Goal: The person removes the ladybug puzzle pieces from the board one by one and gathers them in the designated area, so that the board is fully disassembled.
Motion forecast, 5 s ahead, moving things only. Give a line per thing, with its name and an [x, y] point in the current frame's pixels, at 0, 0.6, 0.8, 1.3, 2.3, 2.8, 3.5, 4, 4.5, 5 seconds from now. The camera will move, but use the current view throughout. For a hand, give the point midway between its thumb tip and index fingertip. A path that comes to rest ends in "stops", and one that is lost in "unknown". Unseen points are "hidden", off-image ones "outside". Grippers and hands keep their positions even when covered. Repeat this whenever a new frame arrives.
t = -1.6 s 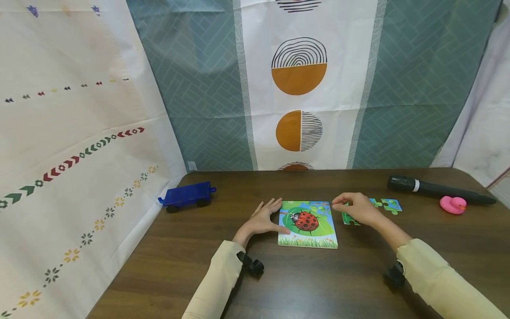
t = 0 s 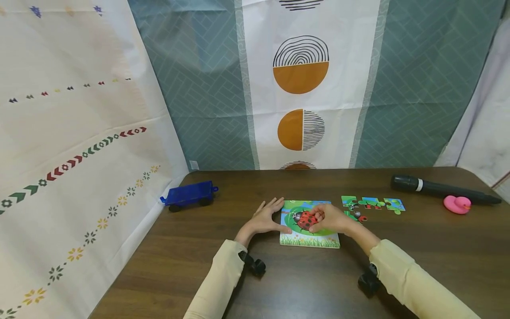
red ladybug body puzzle piece: [308, 220] [310, 216] [310, 215] [310, 216] [332, 209] [373, 213] [379, 218] stops
right hand: [307, 224] [308, 221] [309, 220] [309, 217] [332, 205] [376, 208] [381, 214] stops

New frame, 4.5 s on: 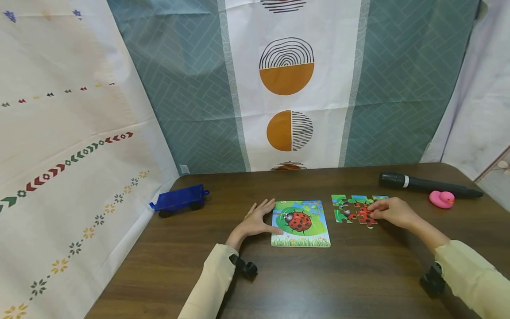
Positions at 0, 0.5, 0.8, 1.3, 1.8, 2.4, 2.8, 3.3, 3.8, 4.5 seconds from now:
right hand: [368, 215] [369, 215] [370, 215] [369, 214] [365, 206] [322, 215] [311, 223] [313, 224] [313, 222] [314, 219]

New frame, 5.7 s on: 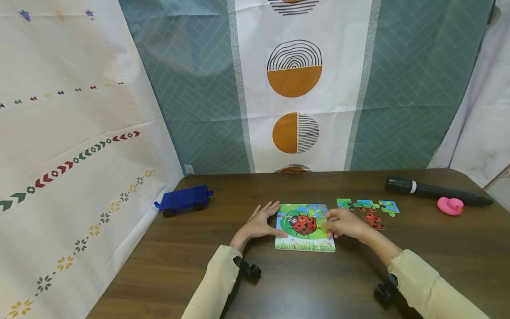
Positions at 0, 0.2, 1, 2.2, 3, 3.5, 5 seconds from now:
light green leaf puzzle piece: [322, 224] [322, 224] [322, 222] [379, 210] [400, 219] stops
right hand: [320, 222] [320, 222] [321, 222] [382, 209] [404, 219] [403, 224] [406, 229]

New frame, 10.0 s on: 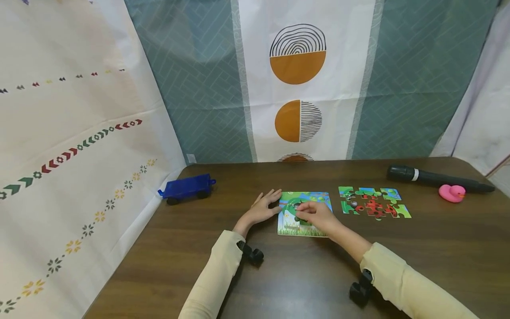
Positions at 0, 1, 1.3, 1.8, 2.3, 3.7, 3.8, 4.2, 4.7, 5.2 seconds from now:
grass corner puzzle piece: [292, 219] [352, 218] [356, 223] stops
right hand: [294, 213] [353, 211] [358, 218] [356, 221] [356, 222] [336, 219] [328, 219] [309, 224] stops

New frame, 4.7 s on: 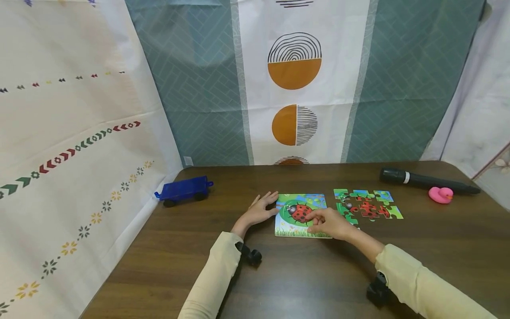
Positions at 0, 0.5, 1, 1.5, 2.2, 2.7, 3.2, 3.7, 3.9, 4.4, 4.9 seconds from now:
grass edge puzzle piece: [303, 230] [302, 229] [302, 227] [302, 227] [313, 222] [354, 221] [371, 227] [375, 229] stops
right hand: [304, 226] [304, 226] [305, 224] [306, 221] [317, 215] [358, 214] [376, 218] [377, 222] stops

